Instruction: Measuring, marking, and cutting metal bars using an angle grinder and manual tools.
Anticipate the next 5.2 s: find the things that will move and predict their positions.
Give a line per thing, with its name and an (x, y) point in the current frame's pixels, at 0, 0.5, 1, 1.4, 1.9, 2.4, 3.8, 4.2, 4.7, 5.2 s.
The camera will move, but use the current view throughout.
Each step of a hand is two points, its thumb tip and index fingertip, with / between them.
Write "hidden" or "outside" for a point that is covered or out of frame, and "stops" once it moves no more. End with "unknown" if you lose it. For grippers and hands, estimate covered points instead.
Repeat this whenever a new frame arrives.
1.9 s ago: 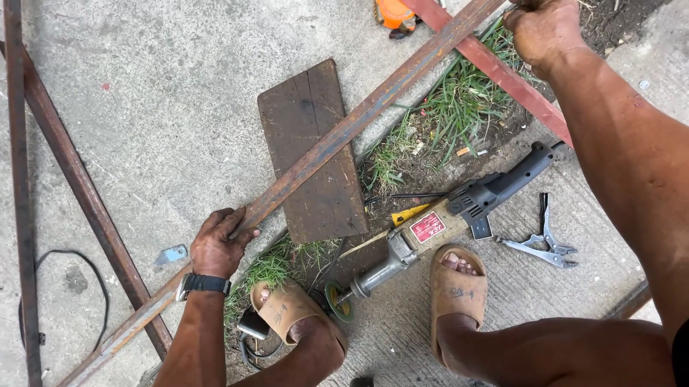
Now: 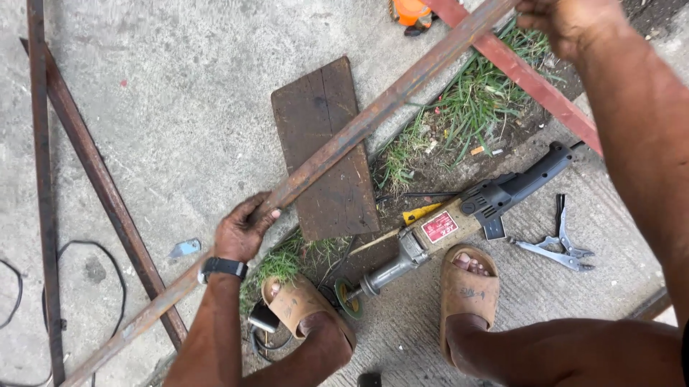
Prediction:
long rusty steel angle bars, nested together: (321, 162) (301, 189) (158, 310) outside outside outside outside outside outside outside
left hand: (277, 215)/(265, 200) (234, 256)/(232, 234) (121, 300)/(118, 288) (164, 350)/(107, 290) outside outside outside outside outside/(351, 381) outside

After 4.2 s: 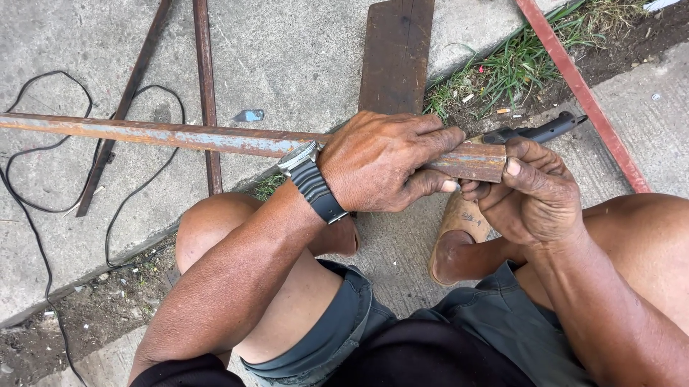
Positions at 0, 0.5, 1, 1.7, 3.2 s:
long rusty steel angle bars, nested together: (215, 139) (219, 132) (215, 129) (216, 128) (172, 144)
left hand: (441, 185)/(456, 130) (435, 154)/(446, 108) (430, 132)/(453, 104) (442, 139)/(460, 115) (14, 103)/(33, 100)
right hand: (513, 174)/(506, 158) (496, 178)/(513, 140) (484, 190)/(515, 143) (487, 180)/(533, 142) (486, 161)/(486, 175)

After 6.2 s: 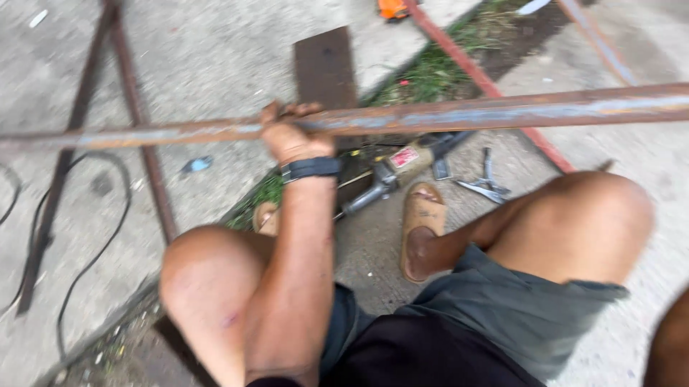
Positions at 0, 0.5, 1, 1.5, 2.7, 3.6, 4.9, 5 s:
long rusty steel angle bars, nested together: (344, 123) (444, 125) (488, 137) (490, 143) (355, 133) (305, 91) (274, 93) (270, 95)
left hand: (270, 103)/(278, 113) (258, 125)/(256, 124) (257, 132)/(255, 130) (262, 128)/(261, 125) (325, 113)/(323, 116) (220, 118)/(221, 58) (218, 134)/(210, 134) (220, 135)/(207, 134)

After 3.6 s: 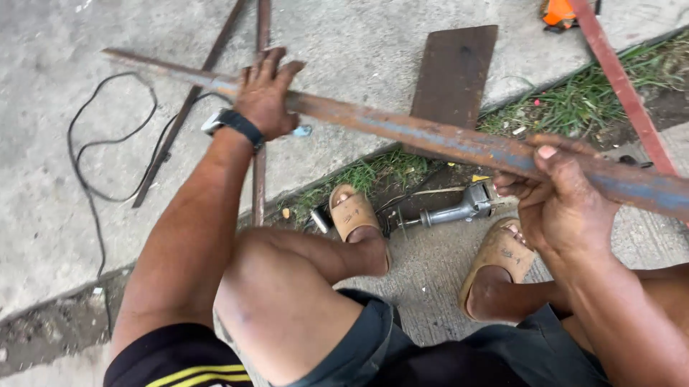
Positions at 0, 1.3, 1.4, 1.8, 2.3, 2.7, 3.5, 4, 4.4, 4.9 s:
long rusty steel angle bars, nested together: (377, 121) (345, 108) (340, 108) (329, 113) (332, 108) (329, 111) (265, 146) (271, 156) (284, 139) (300, 129)
left hand: (287, 122)/(301, 62) (281, 139)/(274, 136) (282, 140)/(271, 134) (286, 130)/(280, 137) (311, 120)/(301, 127) (317, 129)/(307, 124) (247, 158)/(230, 159) (250, 168)/(240, 164) (247, 156)/(239, 157) (248, 151)/(244, 156)
right hand: (545, 156)/(540, 144) (501, 32)/(503, 32) (494, 38)/(495, 38) (483, 48)/(481, 49) (486, 46)/(486, 48) (376, 70)/(381, 92) (353, 98)/(350, 99) (364, 108)/(357, 129) unknown

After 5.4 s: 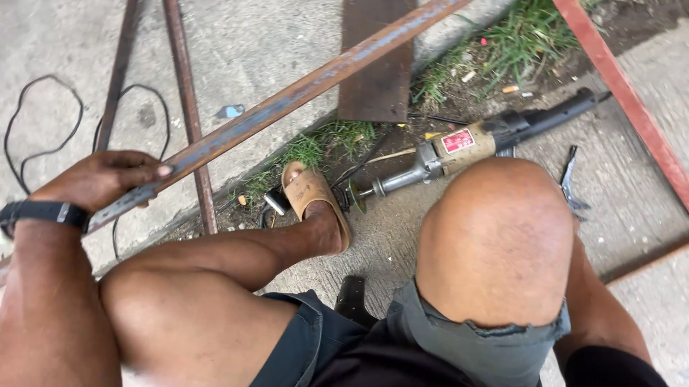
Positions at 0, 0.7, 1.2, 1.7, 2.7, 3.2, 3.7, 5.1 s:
long rusty steel angle bars, nested together: (199, 154) (188, 167) (191, 171) (197, 177) (200, 184) (197, 186) (200, 185) (192, 187)
metal locking pliers: (571, 191) hidden hidden (535, 151) (296, 226) (266, 218) (260, 218) (252, 205)
left hand: (164, 179)/(155, 175) (153, 187)/(152, 189) (162, 190)/(160, 192) (178, 191)/(173, 187) (181, 195)/(177, 188) (181, 196)/(178, 193) (183, 197)/(179, 194) (179, 196)/(173, 193)
right hand: (550, 190)/(558, 201) (573, 153)/(555, 158) unknown

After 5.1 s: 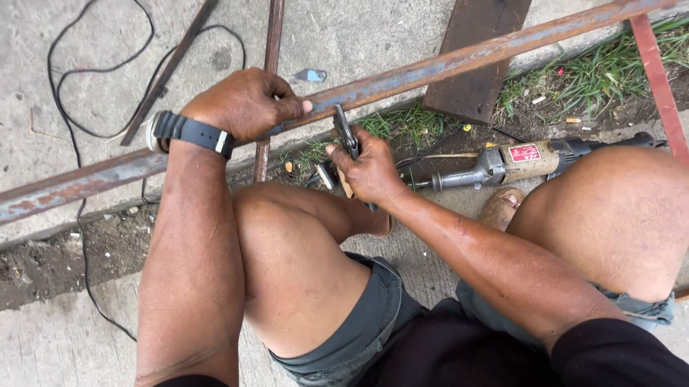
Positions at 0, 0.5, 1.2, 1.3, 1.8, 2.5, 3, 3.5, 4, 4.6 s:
long rusty steel angle bars, nested together: (318, 105) (301, 111) (320, 102) (340, 93) (432, 32) (433, 30) (440, 4) (439, 1) outside outside
metal locking pliers: (351, 145) (361, 144) (377, 136) (402, 130) (494, 60) (488, 61) (500, 37) (495, 33) (499, 24) (503, 20)
dark brown wooden block: (477, 56) (477, 56) (477, 56) (477, 56) (477, 56) (477, 56) (495, 26) outside outside outside
left hand: (309, 108)/(291, 107) (274, 147)/(254, 119) (277, 144)/(263, 112) (307, 126)/(293, 95) (415, 47)/(405, 34) (396, 50)/(400, 33) (397, 21)/(402, 5) (396, 19)/outside (398, 16)/outside outside
right hand: (334, 149)/(334, 138) (340, 152)/(351, 158) (358, 153)/(361, 139) (379, 141)/(382, 132) (477, 69)/(482, 69) (504, 37)/(509, 39) (504, 73)/(512, 78) (521, 47)/(550, 32) (510, 50)/(543, 35) (572, 54)/(577, 49)

